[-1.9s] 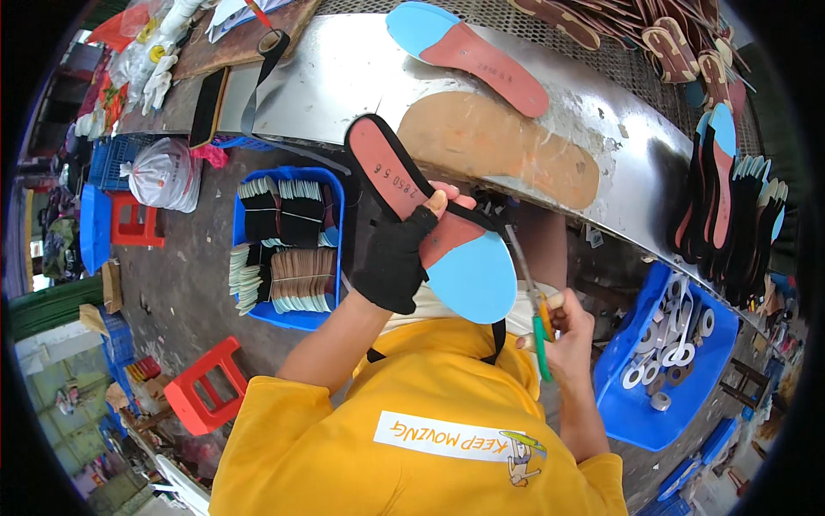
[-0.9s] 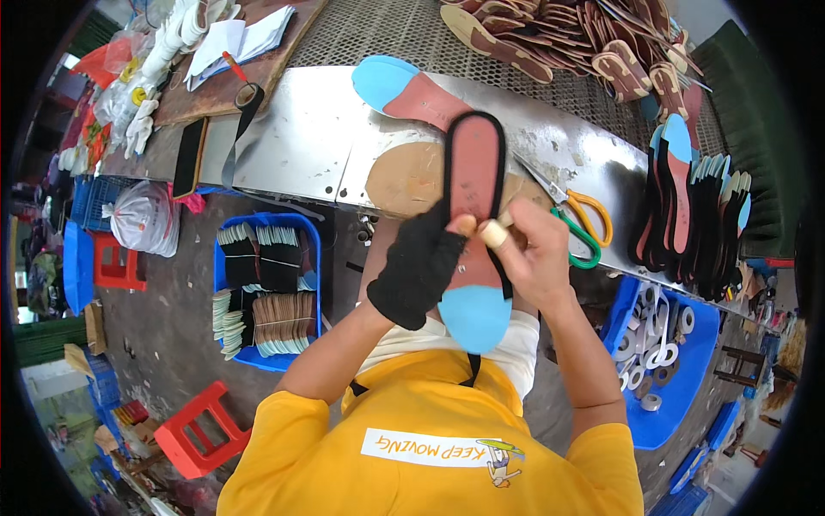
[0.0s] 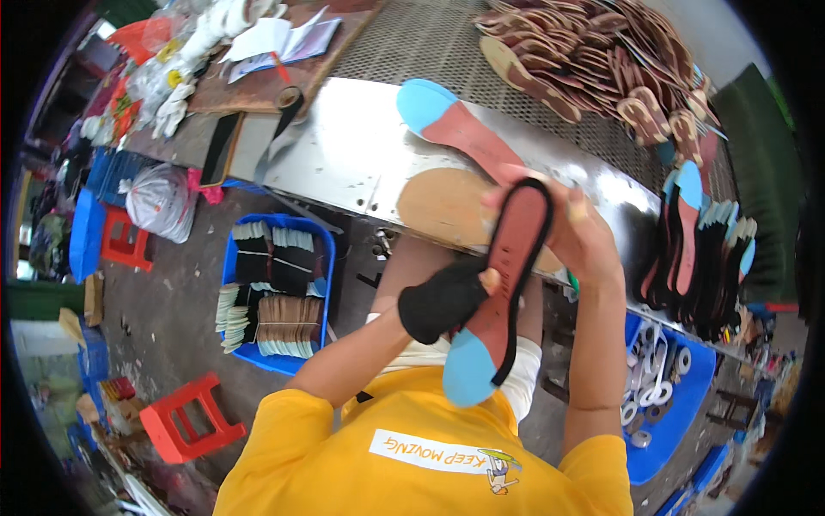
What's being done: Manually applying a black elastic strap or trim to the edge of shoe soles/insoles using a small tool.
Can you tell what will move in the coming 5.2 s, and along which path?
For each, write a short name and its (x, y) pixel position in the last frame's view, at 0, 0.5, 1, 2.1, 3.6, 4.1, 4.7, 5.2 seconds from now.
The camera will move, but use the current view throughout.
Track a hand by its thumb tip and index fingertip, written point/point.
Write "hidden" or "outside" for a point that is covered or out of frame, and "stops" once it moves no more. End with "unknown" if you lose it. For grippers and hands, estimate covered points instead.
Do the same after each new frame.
pink and blue insole: (503, 284) (494, 230) (510, 243) (476, 236) (689, 228) stops
black trim strip: (268, 148) (268, 148) (268, 148) (268, 148) (337, 190) (416, 246) (373, 218) (372, 227)
left hand: (497, 273)/(516, 278) (493, 251)/(496, 202) (482, 290)/(493, 260) (448, 268)/(461, 242) (378, 265)/(373, 248) (336, 220)/(324, 220) (316, 106)/(297, 114) (321, 105)/(302, 113)
right hand: (565, 182)/(510, 182) (507, 243)/(506, 237) (567, 174)/(567, 172) (565, 203)/(566, 170) (464, 237)/(463, 219) (478, 324)/(483, 314) (544, 330)/(546, 301) (559, 310)/(562, 289)

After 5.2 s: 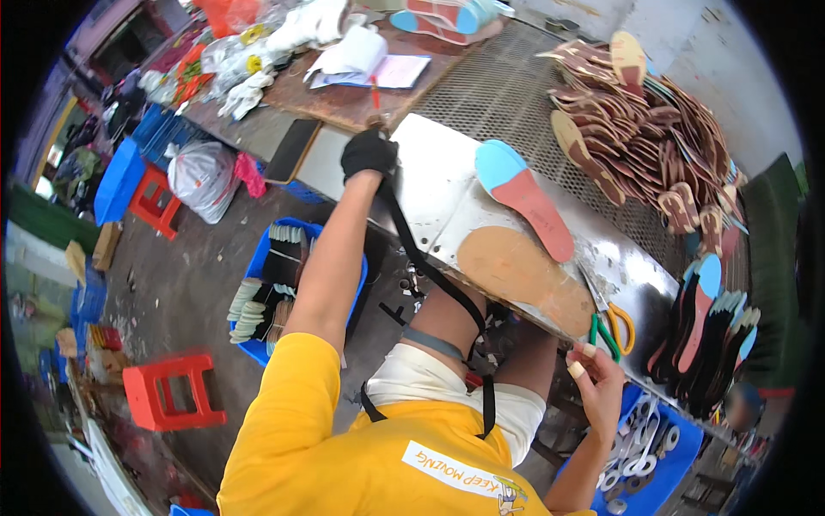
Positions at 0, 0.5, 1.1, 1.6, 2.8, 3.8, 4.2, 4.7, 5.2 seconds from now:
pink and blue insole: (525, 197) (525, 197) (525, 197) (525, 197) (525, 197) (525, 197) (525, 197) (521, 192) (554, 228)
scissors with green and yellow handles: (605, 310) (596, 305) (602, 308) (621, 304) (626, 284) (542, 412) (597, 385) (631, 295) (631, 295)
black trim strip: (420, 264) (434, 276) (405, 258) (410, 258) (580, 342) (543, 370) (513, 367) (529, 310) hidden
cardboard tape roll core: (378, 126) (385, 119) (369, 113) (367, 118) (593, 316) (542, 348) hidden hidden hidden
left hand: (394, 138)/(373, 140) (393, 120)/(391, 122) (377, 116)/(355, 110) (388, 123)/(355, 108) (584, 311)/(580, 317) (519, 377)/(535, 360) (500, 372)/(505, 366) (510, 292)/(512, 286) (502, 196)/(497, 173)
right hand: (576, 368)/(581, 350) (606, 339)/(618, 318) (608, 338)/(620, 319) (617, 334)/(627, 316) (599, 313)/(615, 288) (528, 438)/(546, 417) (584, 383)/(598, 374) (534, 222)/(555, 199) (552, 268)/(585, 225)

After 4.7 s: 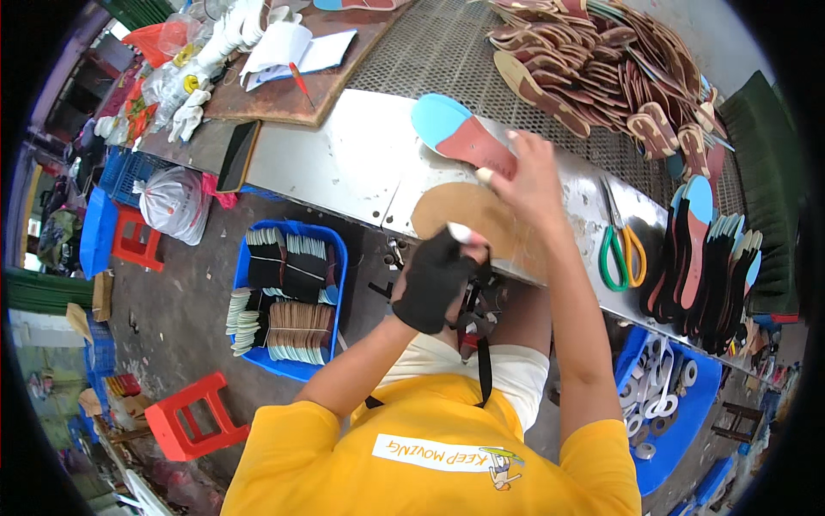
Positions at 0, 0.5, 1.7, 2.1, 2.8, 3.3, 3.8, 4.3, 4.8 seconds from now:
pink and blue insole: hidden (489, 185) (447, 202) (447, 202) (447, 202) (489, 220) (487, 225) (488, 229) (484, 232)
pink and blue insole: (472, 142) (512, 174) (577, 178) stops
black trim strip: (482, 271) hidden (491, 287) (486, 298) (534, 266) (581, 292) (542, 238) (488, 206) (510, 215)
left hand: (473, 251)/(474, 244) (445, 150)/(435, 127) (456, 260)/(470, 172) (492, 230)/(493, 188) (515, 226)/(510, 182) (430, 189)/(438, 169) (460, 213)/(464, 195) (469, 222)/(461, 198) (459, 216)/(472, 199)
right hand: (491, 171)/(510, 142) (516, 217)/(544, 163) (495, 294)/(508, 282) (568, 275)/(566, 267) (546, 275)/(553, 264) (583, 287)/(584, 276) (544, 235)/(542, 227) (491, 206)/(495, 197) (492, 211)/(494, 201)

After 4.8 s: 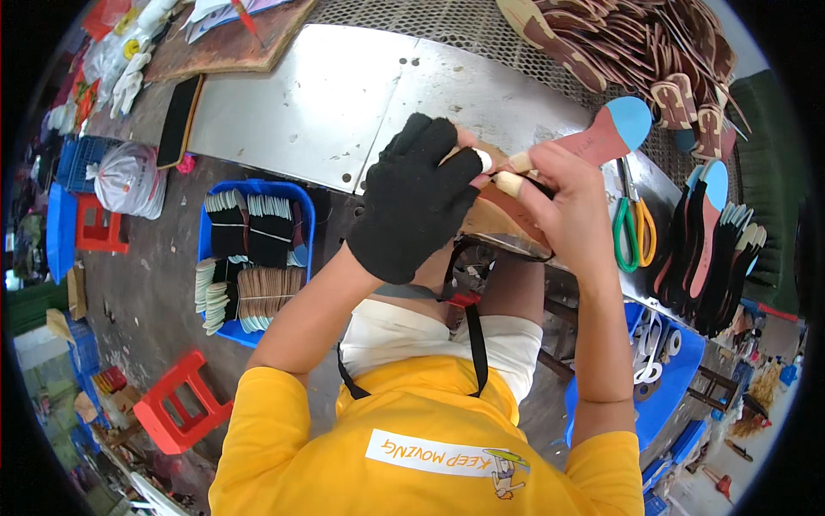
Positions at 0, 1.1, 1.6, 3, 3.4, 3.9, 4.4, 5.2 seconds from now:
pink and blue insole: (503, 206) (525, 216) (535, 205) (491, 284) (528, 283) (524, 271) (496, 242) (485, 285)
black trim strip: (535, 186) (548, 217) (549, 201) (590, 273) (568, 256) (549, 279) (546, 278) (526, 286)
left hand: (466, 182)/(488, 162) (503, 191)/(519, 171) (519, 189)/(524, 165) (508, 302)/(508, 266) (540, 251)/(539, 234) (537, 222)/(530, 191) (518, 257)/(529, 235) (479, 237)/(515, 248)
right hand: (512, 179)/(514, 165) (556, 238)/(561, 223) (567, 221)/(570, 203) (628, 296)/(621, 298) (560, 304)/(567, 296) (546, 293)/(564, 282) (542, 290)/(546, 266) (636, 230)/(641, 214)

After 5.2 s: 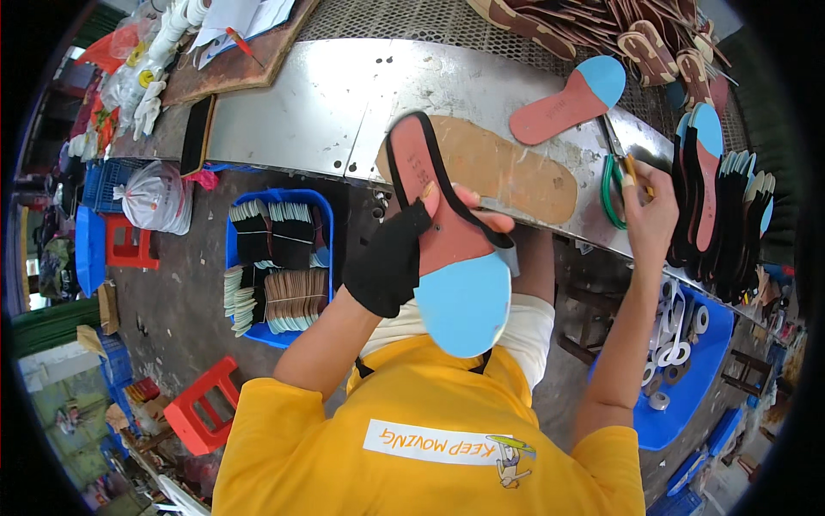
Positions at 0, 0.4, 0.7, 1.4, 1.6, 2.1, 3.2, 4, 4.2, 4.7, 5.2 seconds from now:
pink and blue insole: (445, 232) (433, 217) (435, 212) (449, 222) (450, 217) (457, 234) (528, 239) (549, 206) (521, 188) (546, 203) (542, 211)
scissors with green and yellow handles: (619, 165) (633, 211) (539, 295) (539, 289) (582, 290) (625, 193) (635, 205) stops
black trim strip: (487, 232) (476, 199) (471, 190) (489, 204) hidden hidden hidden hidden hidden hidden hidden
left hand: (432, 188)/(473, 198) (421, 181)/(449, 183) (419, 173)/(441, 175) (446, 189)/(465, 196) (455, 194)/(470, 198) (476, 249)/(486, 230) (526, 246)/(520, 234) (523, 221)/(526, 173) (509, 212)/(502, 158) (504, 257)/(511, 228) (496, 266)/(509, 223)
right hand: (623, 184)/(628, 168) (629, 254)/(637, 235) (519, 345)/(536, 303) (511, 326)/(542, 298) (556, 298)/(583, 290) (616, 230)/(618, 222) (555, 155)/(563, 175) (579, 134)/(578, 140) (532, 211)/(534, 215) (555, 165)/(603, 121) (543, 156)/(581, 99)

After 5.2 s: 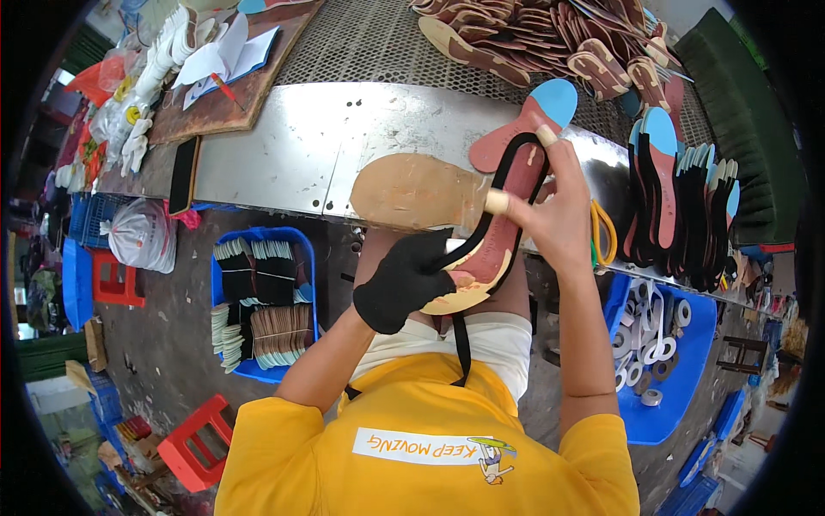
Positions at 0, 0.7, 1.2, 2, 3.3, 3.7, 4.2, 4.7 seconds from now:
pink and blue insole: (499, 232) (499, 209) (672, 167) (644, 174) (644, 174) (644, 174) (646, 181) (609, 151)
pink and blue insole: (522, 125) (522, 125) (522, 125) (520, 131) (451, 179) stops
black trim strip: hidden hidden (479, 251) (453, 240) (497, 229) (510, 269) (465, 264) (443, 296)
stack of black-trimmed insoles: (651, 191) (651, 191) (651, 191) (651, 191) (651, 191) (651, 191) (612, 180) (619, 173)
left hand: (464, 285)/(473, 246) (459, 196)/(459, 203) (443, 214)/(468, 211) (431, 237)/(432, 224) (461, 248)/(471, 219) (453, 252)/(465, 216) (458, 236)/(471, 230) (439, 247)/(453, 245)
right hand: (496, 184)/(529, 128) (508, 248)/(502, 231) (651, 193)/(684, 185) (524, 146)/(539, 140) (538, 212)/(530, 203) (562, 225)/(558, 212) (601, 213)/(650, 191) (606, 196)/(646, 174)

